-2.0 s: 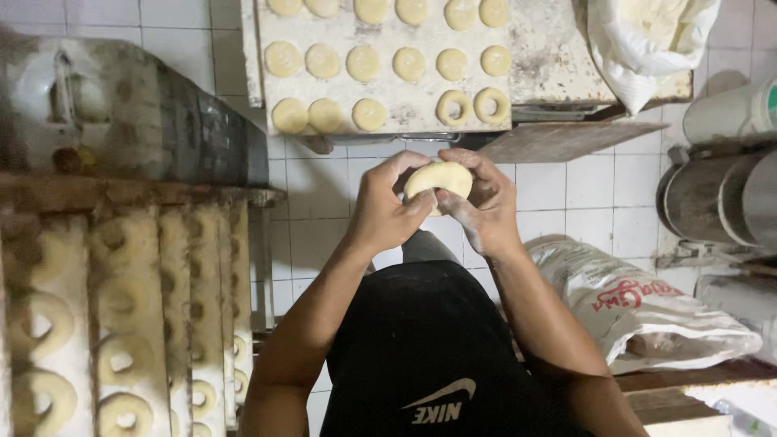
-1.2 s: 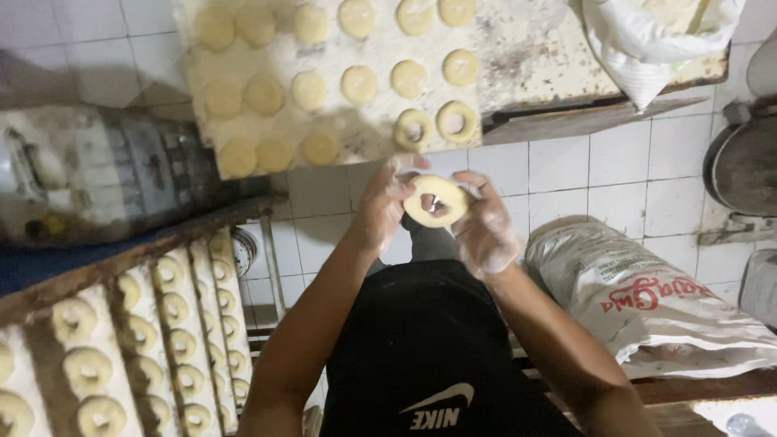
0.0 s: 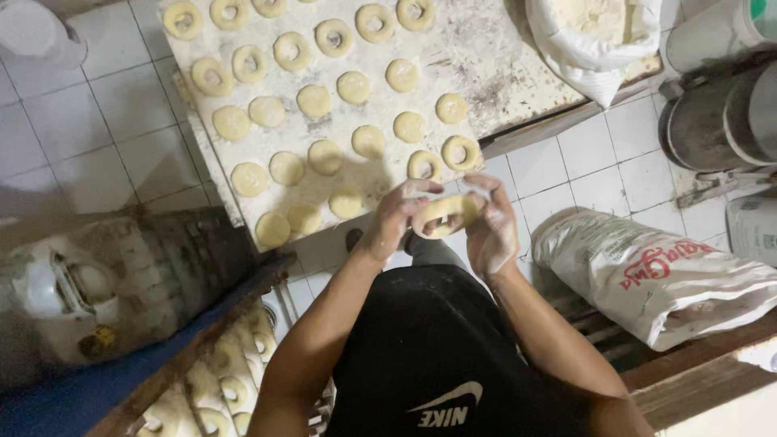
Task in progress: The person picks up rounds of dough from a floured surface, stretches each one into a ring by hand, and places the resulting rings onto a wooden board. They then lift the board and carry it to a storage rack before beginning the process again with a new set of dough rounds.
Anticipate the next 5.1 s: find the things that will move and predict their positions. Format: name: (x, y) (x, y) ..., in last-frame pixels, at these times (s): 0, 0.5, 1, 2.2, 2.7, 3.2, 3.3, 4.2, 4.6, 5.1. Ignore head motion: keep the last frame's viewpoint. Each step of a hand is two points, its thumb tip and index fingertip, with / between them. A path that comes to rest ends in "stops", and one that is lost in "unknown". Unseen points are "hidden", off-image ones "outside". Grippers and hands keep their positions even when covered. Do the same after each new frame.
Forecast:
pale yellow dough piece: (444, 216) (431, 213) (487, 200) (455, 300) (479, 295) (520, 250) (517, 248) (476, 253) (465, 260) (518, 247)
left hand: (422, 201)/(438, 189) (406, 192)/(424, 189) (466, 172)/(479, 182) (436, 260)/(457, 268) (469, 256)/(479, 261) (514, 213)/(516, 223) (505, 191)/(515, 202) (472, 212)/(479, 225) (465, 200)/(474, 214) (516, 193)/(512, 205)
right hand: (486, 211)/(470, 179) (474, 208)/(464, 181) (538, 181)/(512, 168) (506, 288)/(479, 270) (522, 285)/(502, 265) (564, 237)/(539, 225) (550, 240)/(521, 231) (549, 257)/(526, 229) (508, 259)/(493, 242) (557, 242)/(542, 230)

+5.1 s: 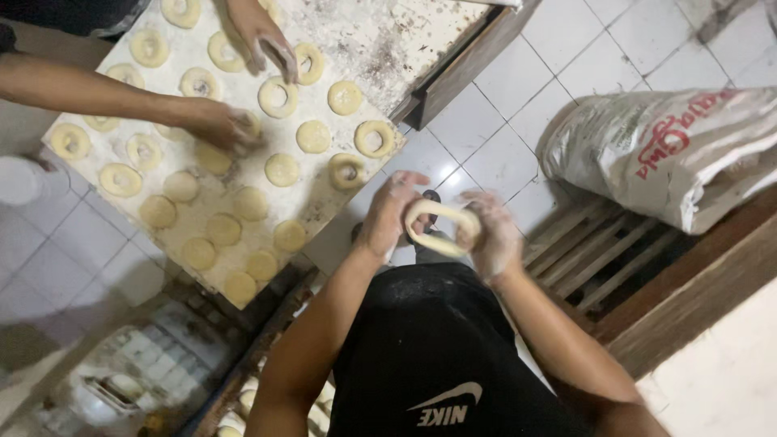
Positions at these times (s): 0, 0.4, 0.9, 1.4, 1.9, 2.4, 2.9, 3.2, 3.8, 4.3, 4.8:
pale yellow dough piece: (442, 227) (452, 212) (416, 271) (384, 343) (407, 315) (460, 244) (457, 228) (399, 268) (349, 281) (319, 204) (314, 200)
left hand: (408, 179)/(425, 183) (422, 166)/(442, 170) (387, 224)/(410, 215) (350, 293)/(377, 278) (365, 269)/(391, 258) (405, 201)/(429, 199) (401, 197)/(423, 195) (369, 217)/(395, 216) (339, 248)/(349, 251) (303, 227)/(281, 204) (323, 201)/(314, 188)
right hand: (478, 208)/(467, 195) (487, 194)/(457, 190) (454, 240)/(427, 234) (405, 322)/(391, 306) (426, 283)/(415, 273) (496, 210)/(475, 206) (530, 205)/(501, 174) (442, 262)/(435, 225) (367, 274)/(365, 272) (361, 228)/(368, 218) (342, 203)/(349, 201)

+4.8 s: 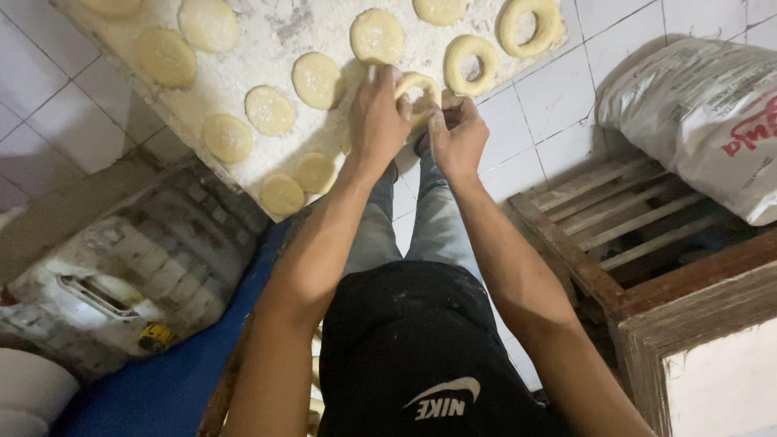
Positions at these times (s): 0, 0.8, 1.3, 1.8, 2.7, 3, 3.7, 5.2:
pale yellow dough piece: hidden hidden hidden (362, 131) (493, 138) (492, 132) (483, 204) (463, 178)
left hand: (408, 100)/(399, 78) (395, 119)/(401, 84) (402, 132)/(411, 102) (352, 131)/(341, 118) (477, 137)/(454, 101) (491, 138)/(465, 122) (454, 188)/(449, 159) (394, 153)/(427, 129)
right hand: (433, 110)/(440, 108) (421, 134)/(425, 102) (419, 133)/(417, 104) (370, 135)/(380, 130) (519, 150)/(489, 99) (489, 137)/(485, 118) (508, 202)/(476, 158) (504, 98)/(477, 88)

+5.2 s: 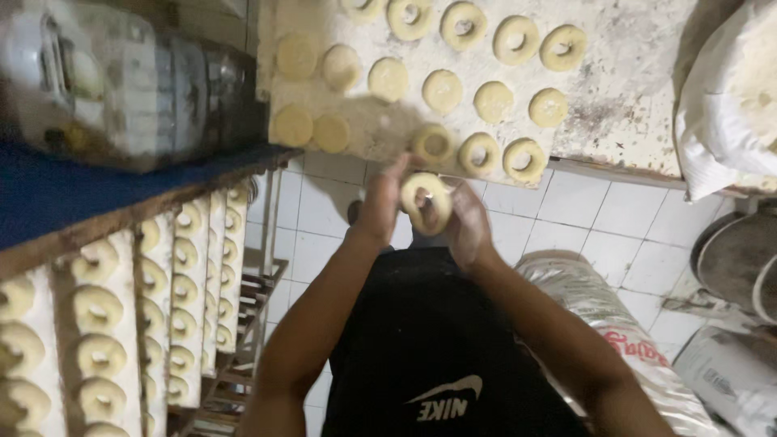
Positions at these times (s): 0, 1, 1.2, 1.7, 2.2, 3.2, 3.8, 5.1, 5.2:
pale yellow dough piece: (426, 203) (352, 234) (334, 248) (359, 247) (404, 243) (368, 222) (337, 220) (379, 135) (379, 135)
left hand: (397, 154)/(424, 160) (297, 192)/(335, 198) (287, 205)/(322, 212) (326, 206)/(351, 213) (368, 196)/(402, 197) (336, 181)/(360, 192) (321, 183)/(338, 185) (374, 141)/(365, 111) (369, 141)/(362, 116)
right hand: (479, 178)/(467, 164) (406, 200)/(386, 187) (375, 219)/(358, 198) (423, 216)/(408, 201) (444, 218)/(426, 209) (398, 211)/(388, 198) (347, 214)/(349, 199) (361, 167)/(373, 145) (363, 171)/(376, 148)

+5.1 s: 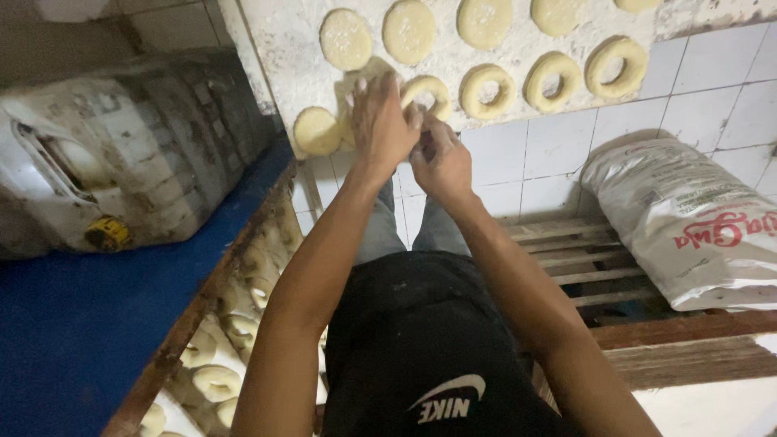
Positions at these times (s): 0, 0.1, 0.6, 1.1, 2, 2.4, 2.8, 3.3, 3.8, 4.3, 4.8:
pale yellow dough piece: (348, 125) (348, 125) (361, 124) (387, 163) (529, 257) (482, 319) (456, 373) (452, 352) (486, 251) (476, 231) (395, 262)
left hand: (417, 106)/(396, 73) (412, 109)/(395, 81) (370, 138)/(356, 99) (377, 162)/(369, 136) (530, 264)/(510, 224) (480, 319)/(470, 315) (440, 356)/(432, 337) (422, 332)/(441, 307) (442, 240)/(464, 219) (429, 218)/(452, 190) (353, 235)/(377, 207)
right hand: (413, 144)/(420, 115) (415, 147)/(424, 116) (413, 159)/(427, 121) (401, 172)/(407, 149) (552, 246)/(520, 229) (483, 302)/(485, 298) (472, 372)/(465, 362) (480, 361)/(453, 319) (512, 246)/(484, 214) (541, 216)/(504, 181) (460, 256)/(429, 218)

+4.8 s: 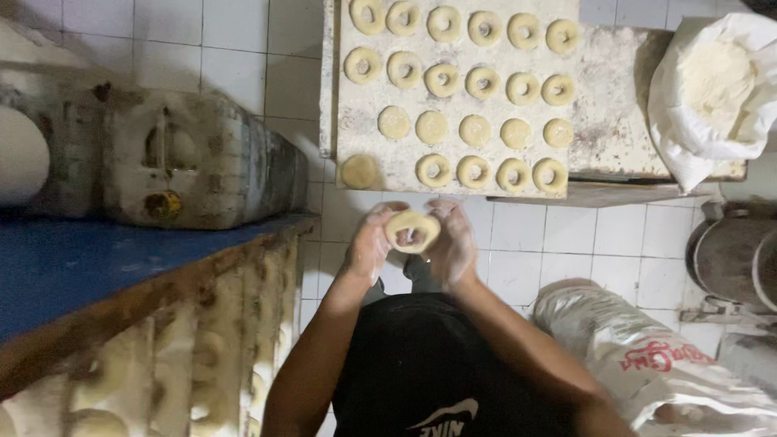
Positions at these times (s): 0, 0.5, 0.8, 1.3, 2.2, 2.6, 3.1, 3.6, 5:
pale yellow dough piece: (413, 232) (405, 256) (454, 254) (498, 278) (441, 410) (447, 388) (487, 292) (477, 248) (398, 169)
left hand: (384, 210)/(401, 204) (367, 216)/(398, 216) (408, 220)/(435, 219) (448, 249)/(472, 249) (386, 403)/(414, 374) (408, 348)/(431, 328) (444, 263)/(463, 258) (432, 222)/(451, 224) (393, 207)/(370, 189)
right hand: (465, 221)/(441, 206) (453, 235)/(429, 222) (490, 228)/(452, 229) (546, 252)/(507, 241) (471, 400)/(447, 369) (478, 382)/(444, 361) (515, 272)/(484, 262) (548, 227)/(508, 211) (412, 220)/(418, 212)

